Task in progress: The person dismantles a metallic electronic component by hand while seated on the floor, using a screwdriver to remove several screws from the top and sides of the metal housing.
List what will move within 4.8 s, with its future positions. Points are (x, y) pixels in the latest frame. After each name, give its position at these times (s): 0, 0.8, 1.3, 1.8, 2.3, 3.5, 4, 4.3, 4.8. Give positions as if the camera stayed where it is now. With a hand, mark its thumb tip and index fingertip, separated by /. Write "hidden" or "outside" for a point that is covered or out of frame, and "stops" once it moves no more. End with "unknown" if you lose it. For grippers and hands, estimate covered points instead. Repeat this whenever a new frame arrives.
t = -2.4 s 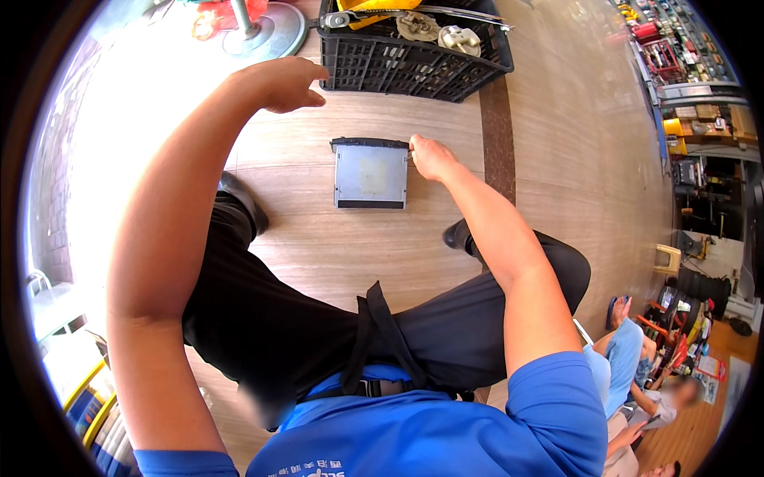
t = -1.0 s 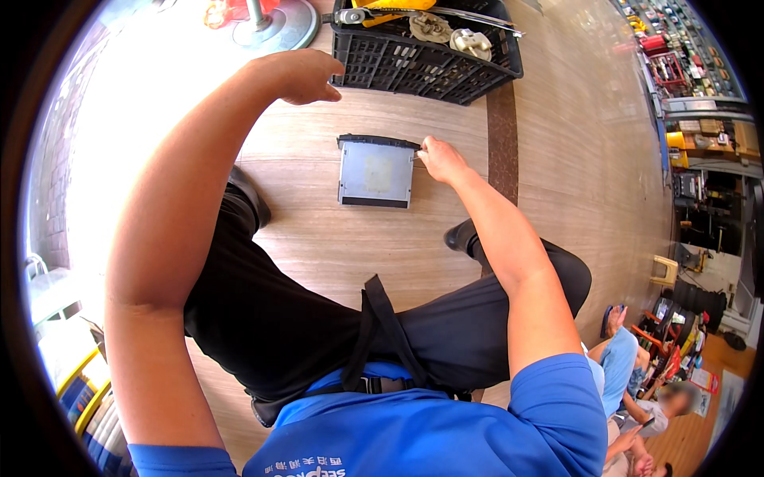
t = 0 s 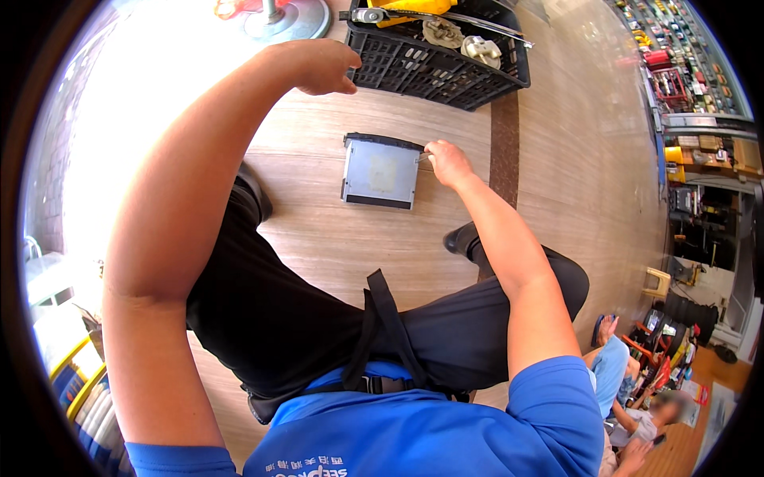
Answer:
right hand: (428, 154)/(429, 152) (427, 155)/(434, 155) (434, 158)/(431, 157) (436, 158)/(430, 155) (425, 156)/(423, 157) (429, 158)/(426, 156) (430, 155)/(430, 150) (427, 156)/(432, 153) (444, 164)/(445, 156)

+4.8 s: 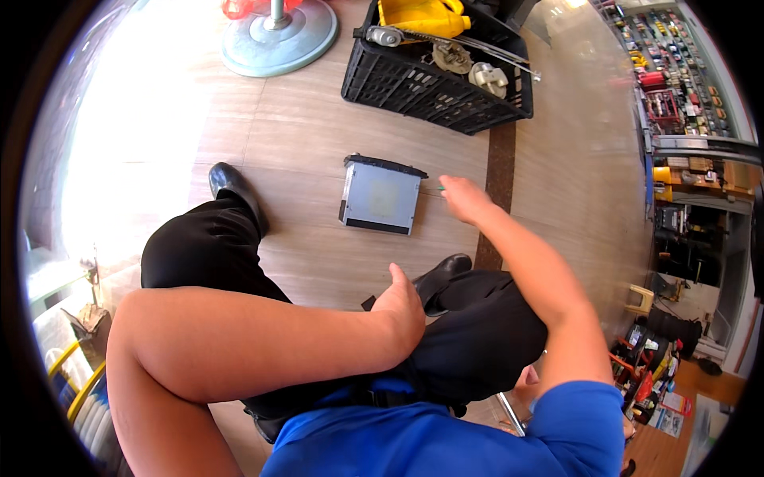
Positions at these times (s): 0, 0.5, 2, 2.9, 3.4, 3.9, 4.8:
left hand: (397, 332)/(402, 310) (400, 323)/(405, 300) (401, 313)/(408, 288) (402, 312)/(408, 286) unknown
right hand: (445, 192)/(446, 185) (442, 186)/(442, 183) (442, 188)/(443, 186) (438, 187)/(437, 186) (431, 190)/(437, 193) (435, 189)/(437, 183) (428, 191)/(434, 187)

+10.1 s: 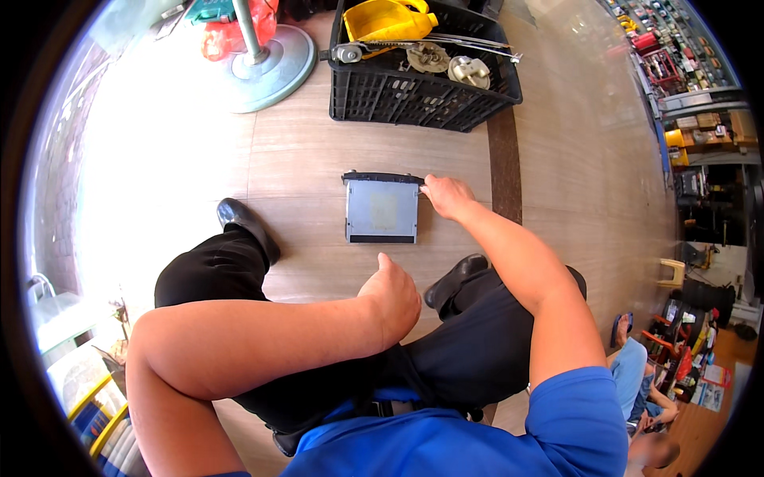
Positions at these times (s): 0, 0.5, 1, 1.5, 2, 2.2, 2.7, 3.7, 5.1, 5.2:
small green-handled screwdriver: (424, 190) (426, 188) (424, 190) (424, 193) (424, 192) (427, 192) (424, 193) (425, 193) (433, 201) (435, 204)
right hand: (424, 191)/(434, 187) (427, 191)/(436, 187) (430, 189)/(432, 186) (429, 192)/(429, 190) (433, 192)/(431, 189) (437, 193)/(435, 189) (426, 192)/(431, 188) (430, 193)/(430, 187) (449, 204)/(446, 200) (450, 206)/(448, 201)

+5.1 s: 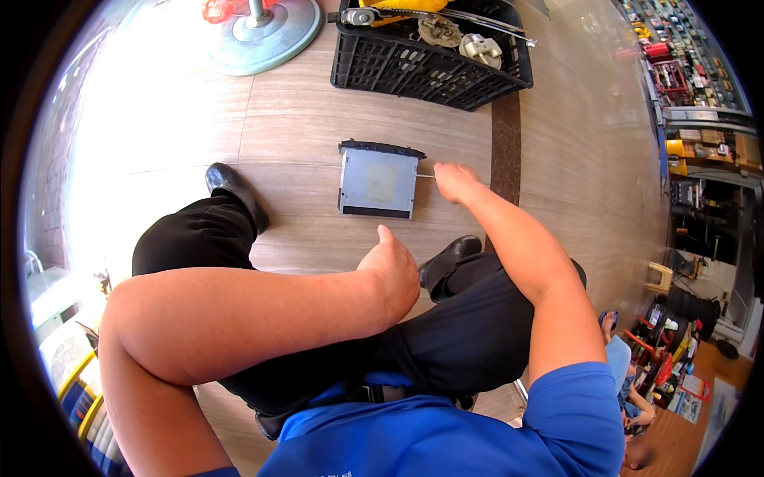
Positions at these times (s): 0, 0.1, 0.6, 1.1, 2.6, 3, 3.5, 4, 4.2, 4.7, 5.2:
small green-handled screwdriver: (432, 176) (433, 180) (419, 166) (417, 166) (461, 180) (414, 154) (417, 162) (368, 152) (365, 152) stops
left hand: (394, 292)/(397, 269) (394, 291)/(396, 269) (387, 287)/(389, 267) (388, 282)/(389, 265) (370, 269)/(376, 259) (392, 313)/(392, 294) (409, 339)/(422, 310) (424, 321)/(429, 296) stops
right hand: (448, 181)/(445, 177) (449, 183)/(447, 178) (415, 169)/(423, 165) (417, 172)/(422, 170) (455, 180)/(459, 186) (415, 158)/(420, 150) (419, 170)/(419, 163) (371, 154)/(374, 150) (364, 155)/(367, 151) stops

